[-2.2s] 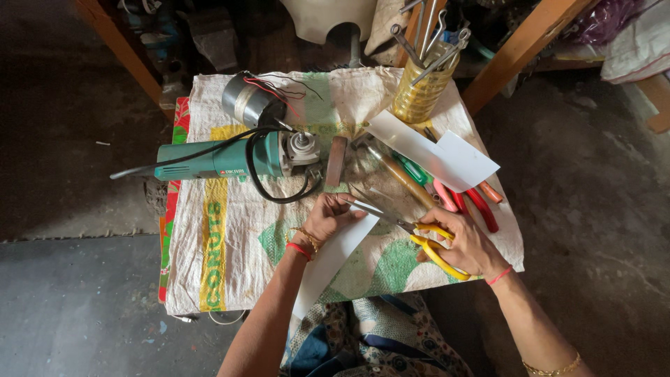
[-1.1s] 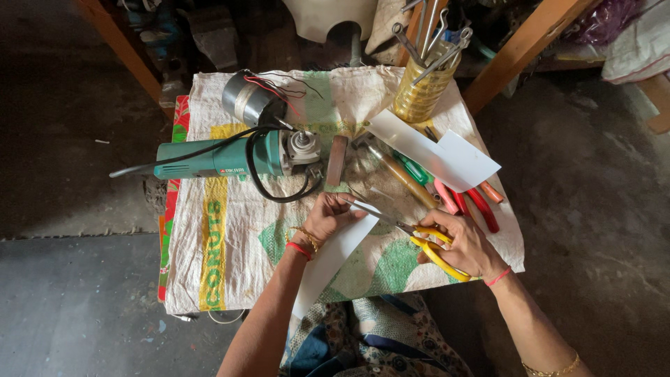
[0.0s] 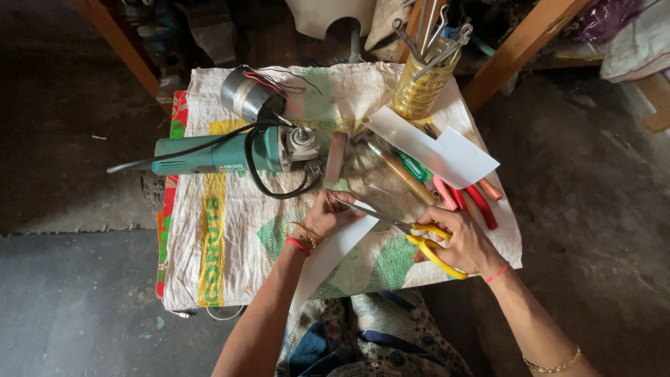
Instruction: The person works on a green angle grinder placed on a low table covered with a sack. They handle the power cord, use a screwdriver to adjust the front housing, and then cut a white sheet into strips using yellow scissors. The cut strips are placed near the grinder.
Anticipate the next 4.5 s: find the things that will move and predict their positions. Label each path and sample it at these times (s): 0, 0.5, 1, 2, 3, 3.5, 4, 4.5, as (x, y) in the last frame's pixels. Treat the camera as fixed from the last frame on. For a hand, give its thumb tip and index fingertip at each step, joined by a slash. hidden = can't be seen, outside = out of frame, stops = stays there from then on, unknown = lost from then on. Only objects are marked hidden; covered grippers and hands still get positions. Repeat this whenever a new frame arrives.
yellow-handled scissors: (408, 230) (413, 217) (400, 210) (401, 200) (389, 230) (414, 240) (413, 246) (398, 240)
long white sheet strip: (327, 254) (336, 253) (340, 260) (295, 272) (268, 280) (306, 244) (339, 221) (333, 223)
left hand: (360, 215)/(359, 209) (354, 207)/(354, 204) (355, 213)/(354, 205) (356, 226)/(366, 198) (323, 233)/(327, 222) (360, 195)/(350, 190) (362, 215)/(360, 203) (364, 212)/(360, 204)
right hand: (413, 257)/(419, 230) (419, 230)/(429, 209) (409, 227)/(426, 206) (423, 221)/(424, 202) (395, 271)/(408, 225) (422, 278)/(421, 254) (425, 284)/(420, 251) (403, 287)/(407, 249)

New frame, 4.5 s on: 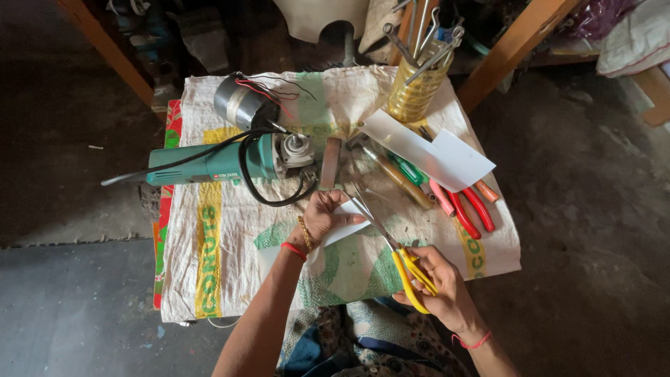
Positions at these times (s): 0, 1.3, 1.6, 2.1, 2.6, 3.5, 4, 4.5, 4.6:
yellow-handled scissors: (395, 249) (389, 256) (388, 257) (383, 254) (382, 255) (376, 245) (378, 243) (373, 246) (374, 248)
right hand: (401, 298)/(404, 259) (424, 306)/(399, 261) (426, 307)/(398, 261) (382, 302)/(392, 263) (393, 297)/(391, 261) (384, 278)/(385, 258) (371, 299)/(388, 257) (375, 284)/(382, 259) (377, 284)/(382, 261)

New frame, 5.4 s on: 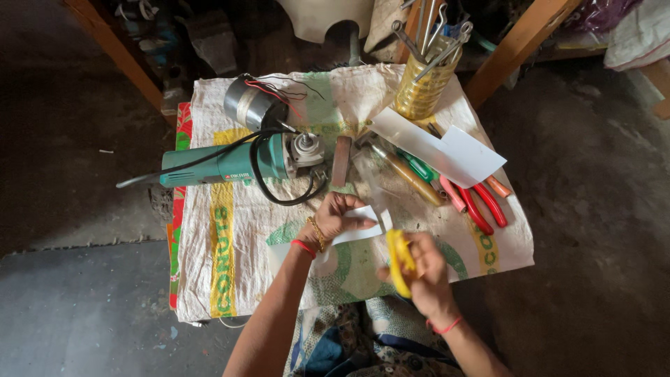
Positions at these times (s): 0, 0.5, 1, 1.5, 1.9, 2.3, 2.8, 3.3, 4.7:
yellow-handled scissors: (388, 232) (404, 205) (407, 183) stops
long white sheet strip: (341, 235) (343, 236) (392, 217) (404, 217) (391, 207) (395, 203) (402, 206) (422, 208) (440, 184)
left hand: (369, 226)/(369, 218) (367, 212)/(368, 206) (349, 192)/(335, 187) (350, 206)/(335, 191) (348, 230)/(349, 228) (348, 229)/(345, 228) (351, 228)/(344, 226) (332, 220)/(341, 213) (372, 133)/(348, 126)
right hand: (390, 269)/(398, 242) (410, 239)/(422, 213) (401, 199)/(397, 196) (350, 242)/(352, 239) (349, 246)/(355, 245) (347, 246)/(356, 244) (347, 242)/(349, 233) (362, 227)/(367, 216) (381, 180)/(390, 157)

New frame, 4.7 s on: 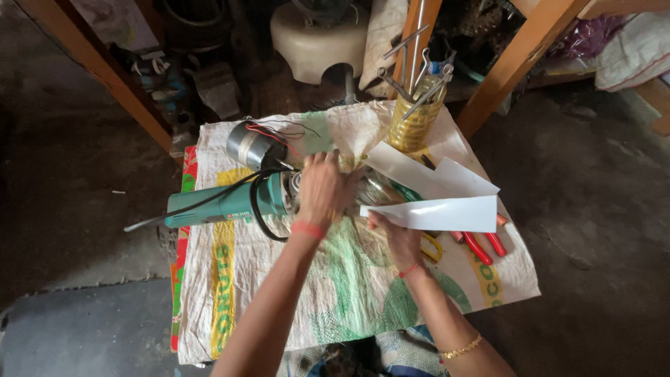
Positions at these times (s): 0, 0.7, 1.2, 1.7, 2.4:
long white sheet strip: (431, 214) (397, 210) (398, 217) (396, 212) (427, 229)
left hand: (362, 170)/(338, 164) (354, 182)/(348, 179) (359, 186)/(353, 178) (360, 186)/(353, 177) (346, 233)/(354, 244)
right hand: (374, 213)/(382, 191) (351, 215)/(354, 212) (356, 214)/(359, 216) (352, 211)/(357, 211) (362, 231)/(369, 220)

